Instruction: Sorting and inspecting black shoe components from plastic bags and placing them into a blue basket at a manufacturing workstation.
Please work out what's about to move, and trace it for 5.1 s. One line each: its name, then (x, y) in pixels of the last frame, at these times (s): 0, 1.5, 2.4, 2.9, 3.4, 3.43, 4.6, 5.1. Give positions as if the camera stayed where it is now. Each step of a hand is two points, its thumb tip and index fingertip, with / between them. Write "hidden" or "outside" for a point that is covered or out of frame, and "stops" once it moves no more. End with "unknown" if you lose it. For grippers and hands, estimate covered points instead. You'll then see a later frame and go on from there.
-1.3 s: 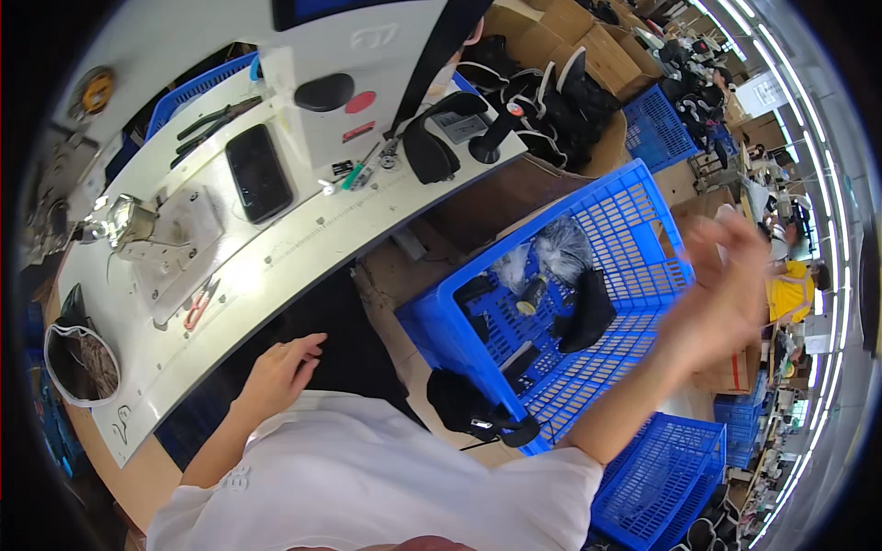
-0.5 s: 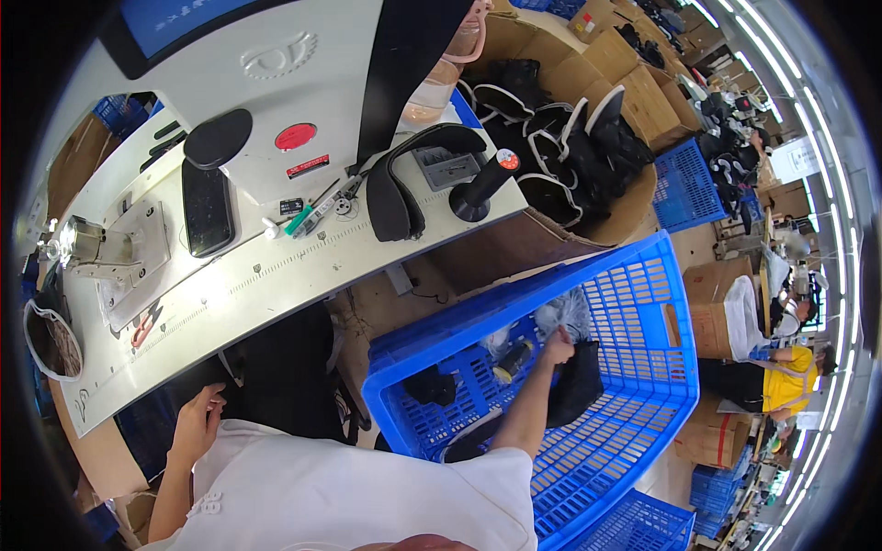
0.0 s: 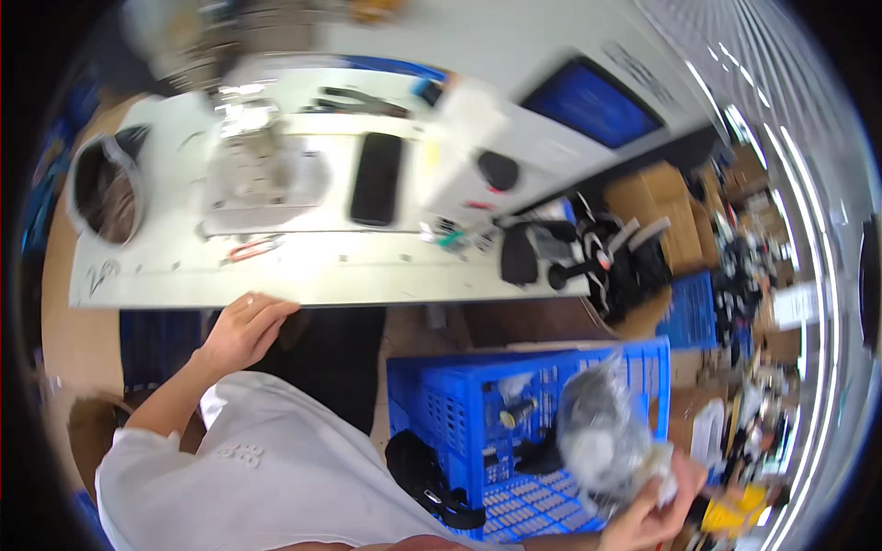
clear plastic bag: (604, 434) (240, 370) (247, 363) (284, 385) (293, 398) stops
stack of wavy black shoe pieces: (521, 248) (521, 248) (521, 248) (521, 248) (509, 255) (485, 255) (239, 279) (233, 274)
left hand: (275, 321)/(288, 308) (193, 382)/(192, 352) (149, 319)/(146, 316) (200, 388)/(205, 315) (206, 349)/(223, 310) (204, 343)/(221, 305) (144, 299)/(138, 277) (153, 335)/(150, 321)
right hand: (653, 468)/(675, 448) (232, 369)/(233, 360) (236, 392)/(245, 368) (270, 382)/(271, 361) (414, 246)/(436, 239) (379, 249)/(399, 239) (226, 277)/(230, 254) (212, 318)/(212, 306)

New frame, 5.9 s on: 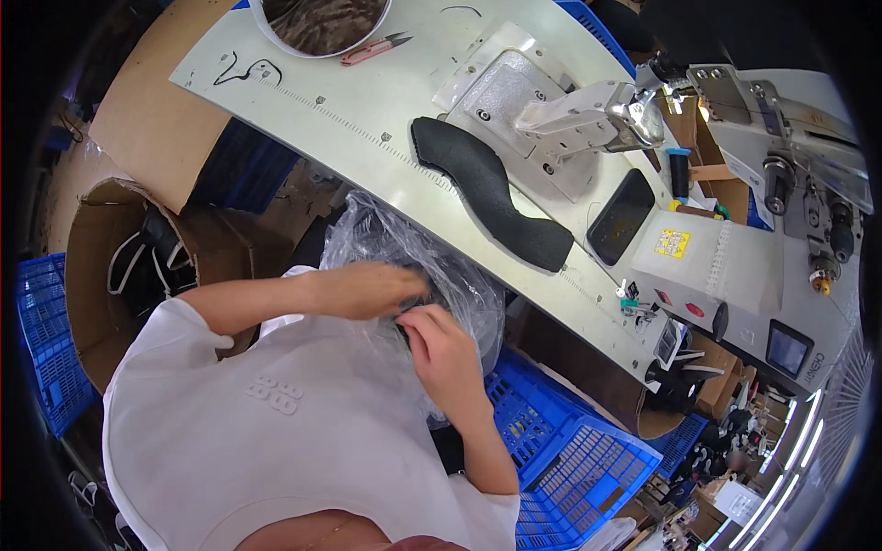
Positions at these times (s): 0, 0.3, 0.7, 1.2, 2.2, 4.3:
clear plastic bag: (427, 269) (425, 275) (406, 301) (454, 319) (467, 379) (506, 323)
translucent white plastic bag: hidden hidden hidden hidden (408, 287) (285, 258)
left hand: (385, 316)/(423, 279) (374, 310)/(415, 275) (336, 295)/(326, 277) (393, 328)/(446, 264) (382, 229)/(427, 237) (326, 204)/(368, 232)
right hand: (417, 339)/(422, 303) (459, 307)/(476, 282) (468, 338)/(471, 310) (493, 354)/(490, 334) (500, 344)/(509, 305) (390, 360)/(400, 348)

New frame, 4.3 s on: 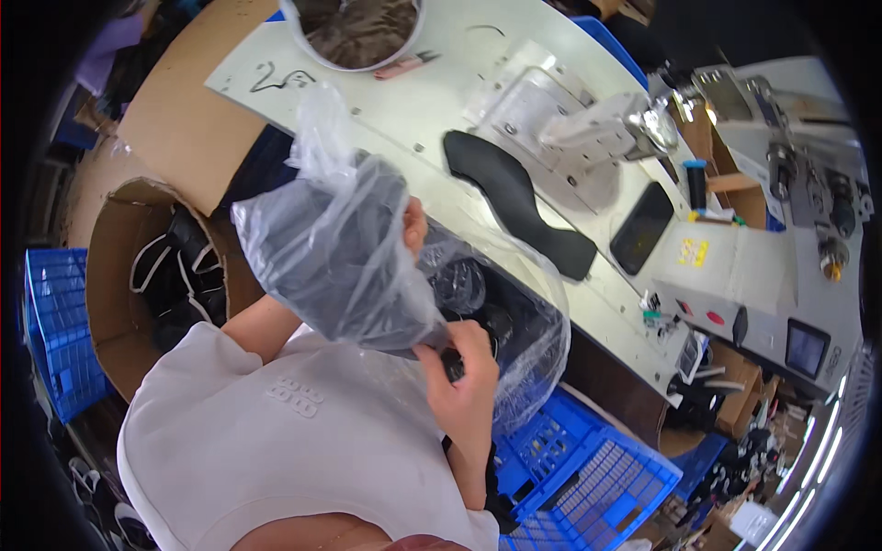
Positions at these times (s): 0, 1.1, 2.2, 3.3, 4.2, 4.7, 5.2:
translucent white plastic bag: (331, 241) (407, 197) (484, 326) (460, 276) (460, 307) (445, 306) (470, 292)
wavy black shoe piece: hidden hidden hidden hidden hidden (461, 290) (535, 285)
left hand: (374, 193)/(411, 222) (437, 222)/(434, 197) (429, 331)/(462, 304) (444, 283)/(507, 247) (411, 323)/(425, 308) (432, 272)/(479, 262) (464, 304)/(503, 263)
right hand: (425, 346)/(435, 334) (442, 346)/(471, 296) (551, 387)/(545, 322) (450, 387)/(468, 345) (487, 318)/(500, 293) (472, 324)/(470, 298) (567, 301)/(569, 258)

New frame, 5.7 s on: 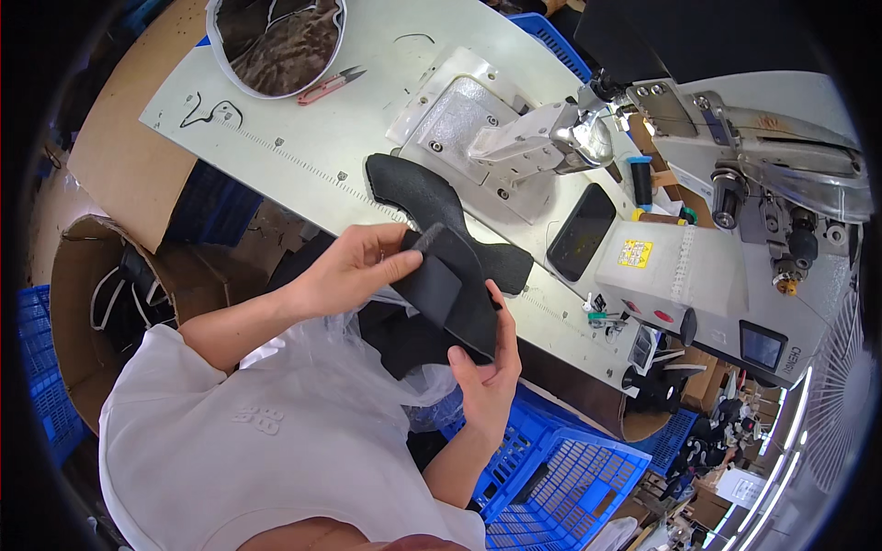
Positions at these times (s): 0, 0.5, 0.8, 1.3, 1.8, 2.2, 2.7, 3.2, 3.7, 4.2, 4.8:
wavy black shoe piece: (448, 289) (394, 273) (416, 264) (415, 260) (485, 318) (495, 290) (491, 272) (484, 272) (471, 288) (466, 287) (476, 337)
wavy black shoe piece: (397, 342) (369, 320) (375, 242) (385, 230) (413, 197) (396, 289) (379, 267) (371, 266) (362, 255) (356, 259) (418, 295)
left hand: (418, 256)/(421, 266) (404, 213)/(415, 204) (399, 208)/(426, 183) (383, 233)/(424, 205) (394, 223)/(418, 211) (430, 286)/(432, 282) (381, 211)/(407, 235) (381, 222)/(402, 237) (369, 260)/(403, 227) (358, 269)/(400, 237) (369, 342)/(400, 332)
right hand: (449, 347)/(500, 286) (450, 308)/(471, 266) (444, 277)/(451, 266) (443, 264)/(449, 252) (570, 306)/(570, 273) (584, 309)/(588, 275) (570, 318)/(576, 291) (564, 315)/(566, 287) (556, 324)/(553, 291) (553, 316)/(547, 286) (544, 318)/(537, 284)

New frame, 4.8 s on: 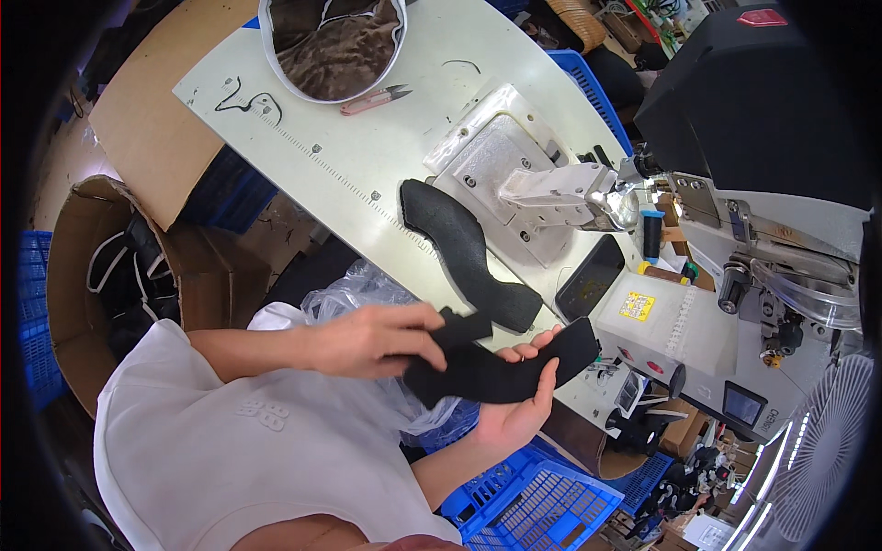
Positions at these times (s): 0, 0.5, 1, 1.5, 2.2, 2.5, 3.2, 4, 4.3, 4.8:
translucent white plastic bag: (393, 393) (393, 393) (393, 393) (393, 393) (393, 393) (393, 393) (433, 334) (428, 408) stops
wavy black shoe piece: (503, 375) (515, 405) (479, 304) (480, 289) (570, 331) (561, 315) (537, 255) stops
wavy black shoe piece: (455, 331) (415, 374) (390, 331) (385, 305) (410, 290) (401, 298) (356, 336) (362, 351) (379, 369) (391, 334)
wavy black shoe piece: hidden hidden hidden hidden hidden hidden (400, 323) (444, 359) (466, 345) (448, 305)
left hand: (401, 368)/(436, 363) (419, 397)/(416, 379) (411, 284)/(423, 272) (408, 261)/(417, 250) (417, 283)/(422, 288) (413, 291)/(421, 285) (364, 315)/(409, 291) (382, 344)/(431, 307) (450, 345)/(460, 328) (447, 284)/(451, 259)
right hand: (560, 362)/(557, 329) (601, 416)/(585, 357) (548, 355)/(539, 336) (527, 310)/(520, 303) (611, 346)/(607, 339) (600, 323)/(597, 317) (391, 340)/(399, 307) (496, 376)/(483, 363) (499, 348)/(484, 327) (533, 337)/(539, 300)

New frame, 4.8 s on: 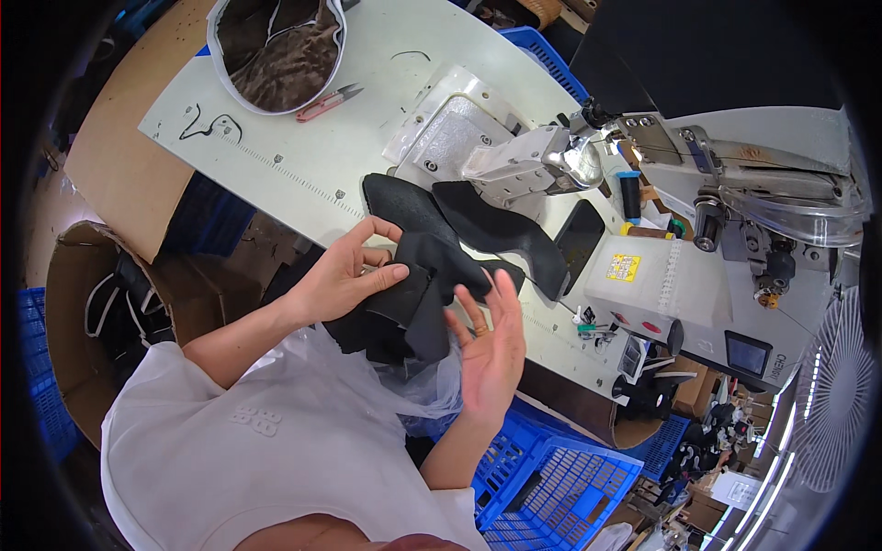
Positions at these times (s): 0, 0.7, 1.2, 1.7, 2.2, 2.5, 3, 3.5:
translucent white plastic bag: (400, 379) (400, 379) (400, 379) (384, 385) (395, 349) stops
wavy black shoe piece: (356, 328) (319, 248) (294, 234) (323, 367) (351, 363) (360, 328) (355, 305) (350, 304)
wavy black shoe piece: (418, 293) (386, 190) (375, 86) stops
wavy black shoe piece: hidden hidden (379, 349) (405, 357) (444, 292) (437, 280) (470, 298) (480, 298)
left hand: (403, 271)/(405, 246) (338, 156)/(346, 136) (329, 225)/(339, 217) (349, 347)/(375, 306) (419, 326)/(421, 287) (398, 274)/(414, 283) (405, 262)/(415, 242) (406, 277)/(403, 270)
right hand: (497, 313)/(503, 275) (504, 299)/(498, 271) (380, 367)/(393, 334) (443, 392)/(441, 354) (413, 339)/(441, 302) (435, 334)/(445, 298) (496, 332)/(475, 302) (530, 318)/(500, 347)

